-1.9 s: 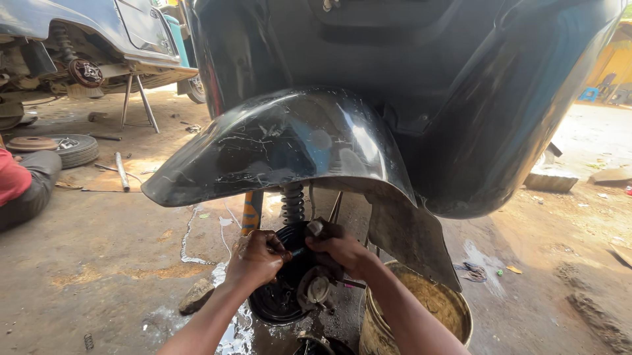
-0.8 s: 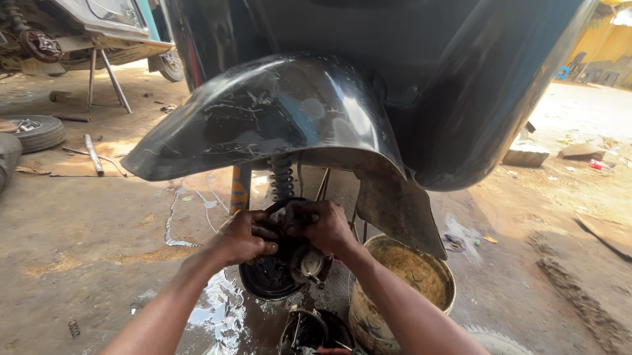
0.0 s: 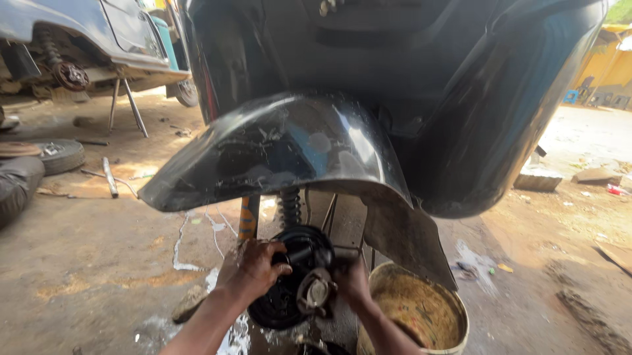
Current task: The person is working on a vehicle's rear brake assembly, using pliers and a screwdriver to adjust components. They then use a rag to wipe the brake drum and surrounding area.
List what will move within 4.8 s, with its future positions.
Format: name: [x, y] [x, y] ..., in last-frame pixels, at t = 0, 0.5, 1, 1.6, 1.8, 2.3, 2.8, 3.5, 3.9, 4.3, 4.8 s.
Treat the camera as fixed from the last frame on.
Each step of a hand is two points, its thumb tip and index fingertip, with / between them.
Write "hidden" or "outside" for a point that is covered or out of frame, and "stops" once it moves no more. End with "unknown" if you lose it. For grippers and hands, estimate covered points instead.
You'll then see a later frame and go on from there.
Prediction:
dirty brown rag: [343, 260] [343, 257] [341, 256] [339, 251] [338, 260] [343, 283] [343, 267] [326, 240] [328, 245] [339, 251] [333, 244]
left hand: [296, 270]/[287, 248] [296, 269]/[286, 253] [295, 272]/[283, 261] [296, 269]/[283, 254] [296, 265]/[281, 251] [297, 272]/[283, 257] [298, 273]/[281, 257] [298, 275]/[282, 260] [303, 269]/[284, 261] [307, 253]/[297, 249] [310, 254]/[297, 253]
right hand: [331, 269]/[322, 258] [332, 263]/[331, 258] [330, 249]/[327, 247] [331, 251]/[337, 247] [333, 259]/[338, 257] [332, 272]/[337, 278] [338, 268]/[339, 268] [329, 248]/[324, 233] [334, 246]/[328, 233] [333, 251]/[334, 243] [333, 246]/[331, 243]

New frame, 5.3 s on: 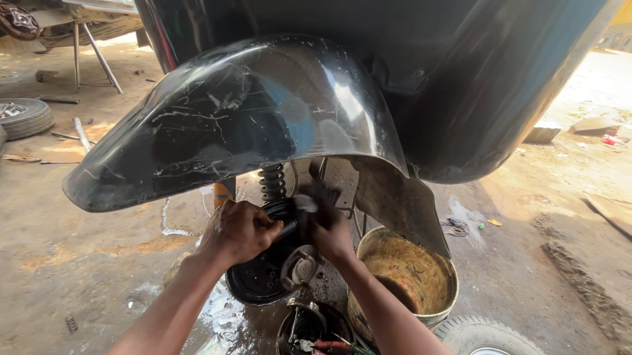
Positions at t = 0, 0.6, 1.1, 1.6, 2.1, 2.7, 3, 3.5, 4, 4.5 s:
dirty brown rag: [313, 205] [309, 219] [246, 238] [248, 240] [248, 234] [243, 251] [262, 220] [299, 214] [239, 249] [237, 237]
round black brake backing plate: [270, 252] [267, 251] [269, 247] [272, 253] [243, 267] [256, 260] [258, 259] [267, 273] [273, 259] [262, 263]
left hand: [281, 225]/[269, 230] [273, 220]/[254, 236] [240, 201]/[235, 212] [271, 197]/[259, 208] [276, 198]/[272, 195] [280, 203]/[284, 195] [271, 193]/[273, 188] [289, 215]/[296, 208] [247, 221]/[255, 216] [236, 220]/[240, 213]
right hand: [310, 219]/[310, 197] [310, 230]/[309, 203] [251, 240]/[241, 229] [258, 243]/[257, 227] [257, 235]/[258, 224] [248, 252]/[233, 237] [259, 231]/[264, 218] [277, 229]/[288, 213] [229, 281]/[227, 238] [229, 259]/[248, 239]

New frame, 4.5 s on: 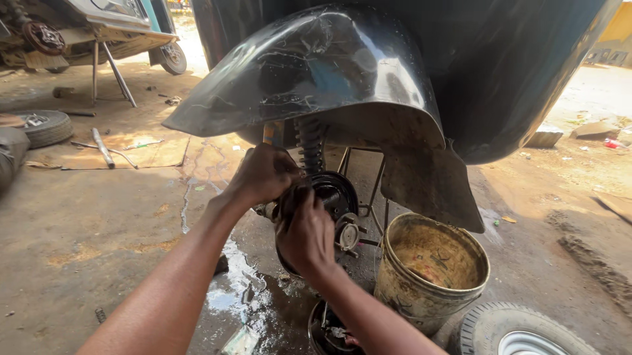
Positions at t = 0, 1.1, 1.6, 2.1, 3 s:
dirty brown rag: [291, 199] [283, 262] [383, 176] [353, 209] [350, 199]
left hand: [294, 179]/[295, 174] [294, 202]/[274, 199] [287, 254]/[277, 233] [305, 260]/[287, 233] [292, 241]/[290, 254]
right hand: [285, 219]/[300, 201] [294, 263]/[291, 253] [400, 156]/[380, 147] [367, 183]/[354, 185] [361, 187]/[347, 186]

